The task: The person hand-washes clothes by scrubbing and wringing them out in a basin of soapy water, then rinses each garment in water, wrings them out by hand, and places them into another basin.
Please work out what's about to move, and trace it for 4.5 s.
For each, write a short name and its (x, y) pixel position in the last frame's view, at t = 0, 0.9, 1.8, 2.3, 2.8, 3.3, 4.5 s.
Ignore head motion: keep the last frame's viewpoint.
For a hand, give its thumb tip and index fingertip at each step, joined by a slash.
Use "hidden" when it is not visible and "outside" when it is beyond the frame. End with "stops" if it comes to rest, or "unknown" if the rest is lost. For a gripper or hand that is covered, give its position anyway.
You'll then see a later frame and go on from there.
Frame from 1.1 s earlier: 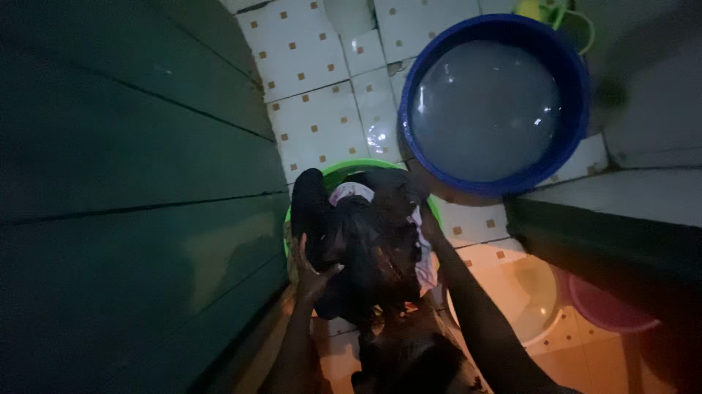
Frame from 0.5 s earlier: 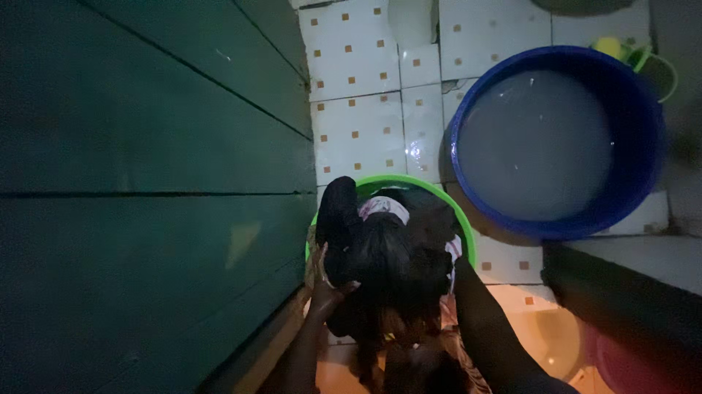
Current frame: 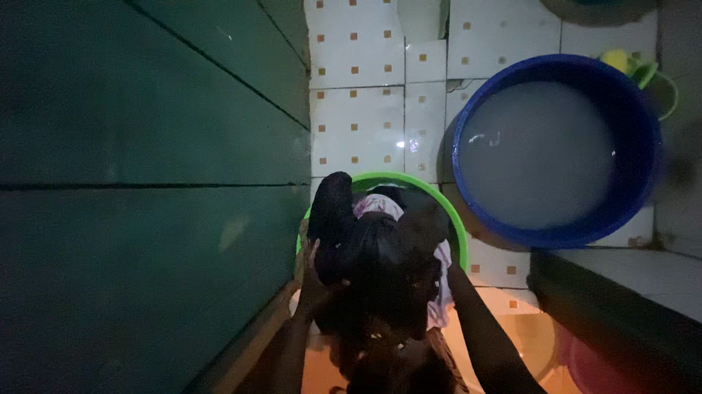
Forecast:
green plastic basin: (383, 247) (383, 247) (383, 247) (383, 247) (383, 247) (415, 264) (420, 262)
pile of wet clothes: (378, 254) (371, 269) (410, 249) (401, 256) (400, 264) (405, 266) (412, 265)
left hand: (352, 281)/(317, 240) (322, 282)/(305, 245) (375, 274)/(349, 250) (367, 281)/(342, 257) (353, 309)/(328, 283) (374, 299)/(351, 274) (336, 299)/(319, 283)
right hand: (425, 229)/(422, 230) (425, 242)/(421, 242) (409, 263)/(401, 263) (389, 310)/(384, 312) (366, 295)/(365, 295) (478, 307)/(469, 311) (447, 314)/(446, 307)

